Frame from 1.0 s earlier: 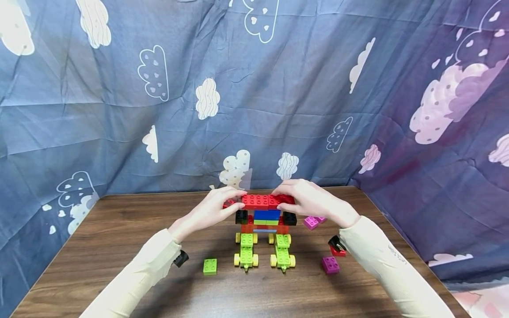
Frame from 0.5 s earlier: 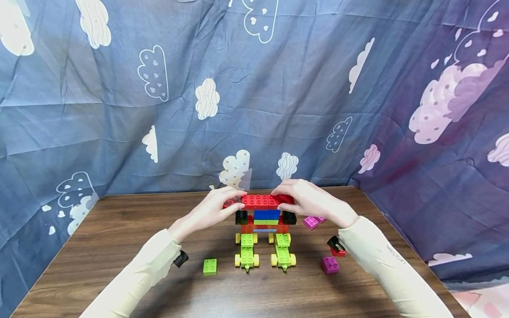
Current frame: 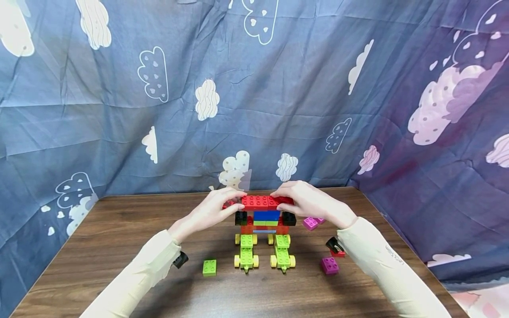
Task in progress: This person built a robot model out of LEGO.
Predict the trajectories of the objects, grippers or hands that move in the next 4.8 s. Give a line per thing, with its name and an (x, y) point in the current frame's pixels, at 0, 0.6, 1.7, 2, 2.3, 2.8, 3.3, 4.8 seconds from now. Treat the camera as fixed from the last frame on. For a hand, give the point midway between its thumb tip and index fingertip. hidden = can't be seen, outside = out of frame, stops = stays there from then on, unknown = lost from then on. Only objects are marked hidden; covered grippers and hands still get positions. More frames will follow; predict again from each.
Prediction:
red 2x4 LEGO brick: (230, 203) (230, 203) (230, 203) (230, 203) hidden hidden hidden (217, 208)
left hand: (253, 201) (253, 201) (254, 202) (255, 202) (260, 203) (264, 203) (262, 202) (217, 212)
right hand: (281, 204) (281, 205) (282, 205) (282, 205) (282, 205) (281, 205) (283, 205) (293, 204)

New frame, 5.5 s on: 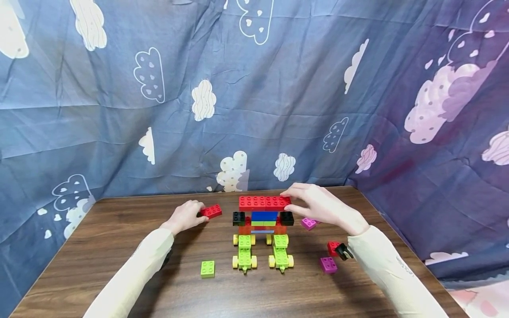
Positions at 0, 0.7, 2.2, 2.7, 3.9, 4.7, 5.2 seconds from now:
red 2x4 LEGO brick: (211, 211) (206, 213) (225, 184) (246, 187) (267, 195) stops
left hand: (213, 215) (209, 212) (225, 185) (245, 186) (267, 195) stops
right hand: (290, 205) (293, 205) (293, 204) (293, 204) (294, 204) (282, 197) (280, 198)

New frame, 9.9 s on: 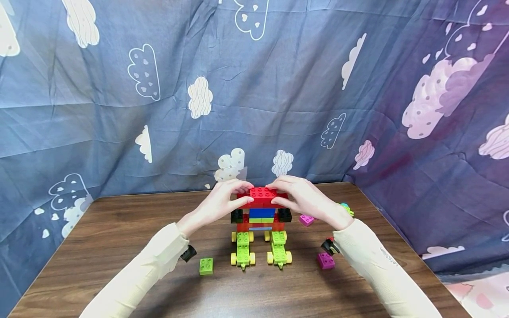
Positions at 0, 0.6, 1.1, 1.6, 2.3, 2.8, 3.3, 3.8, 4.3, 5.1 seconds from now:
multicolored LEGO robot model on wheels: (262, 223) (262, 223) (262, 223) (262, 223) (261, 222) (261, 220) (259, 218) (257, 217) (254, 216) (251, 215)
red 2x4 LEGO brick: (262, 194) (263, 194) (263, 194) (263, 195) (262, 192) (261, 190) (260, 188) (258, 187) (255, 187) (252, 187)
left hand: (261, 195) (261, 195) (258, 197) (252, 201) (251, 199) (251, 197) (249, 195) (247, 194) (244, 194) (241, 193)

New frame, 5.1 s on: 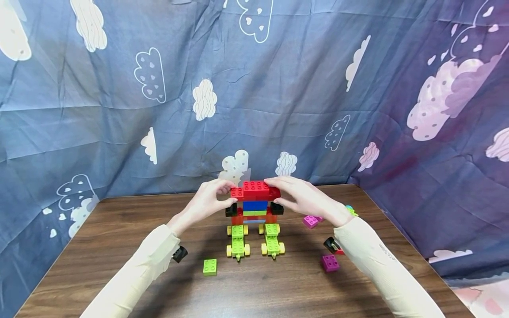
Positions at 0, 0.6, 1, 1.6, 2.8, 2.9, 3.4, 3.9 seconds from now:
magenta 2x2 LEGO brick: (311, 221) (311, 221) (311, 221) (310, 224) (308, 222) (308, 217) (301, 197) (290, 182)
right hand: (278, 193) (297, 197) (312, 211) (316, 225) (318, 221) (317, 217) (310, 198) (300, 186)

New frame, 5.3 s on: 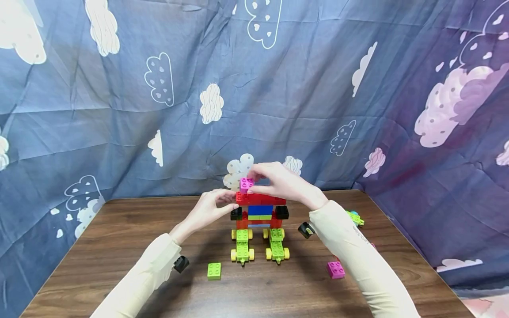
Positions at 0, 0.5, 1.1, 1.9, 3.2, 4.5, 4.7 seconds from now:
magenta 2x2 LEGO brick: (247, 185) (241, 188) (240, 191) stops

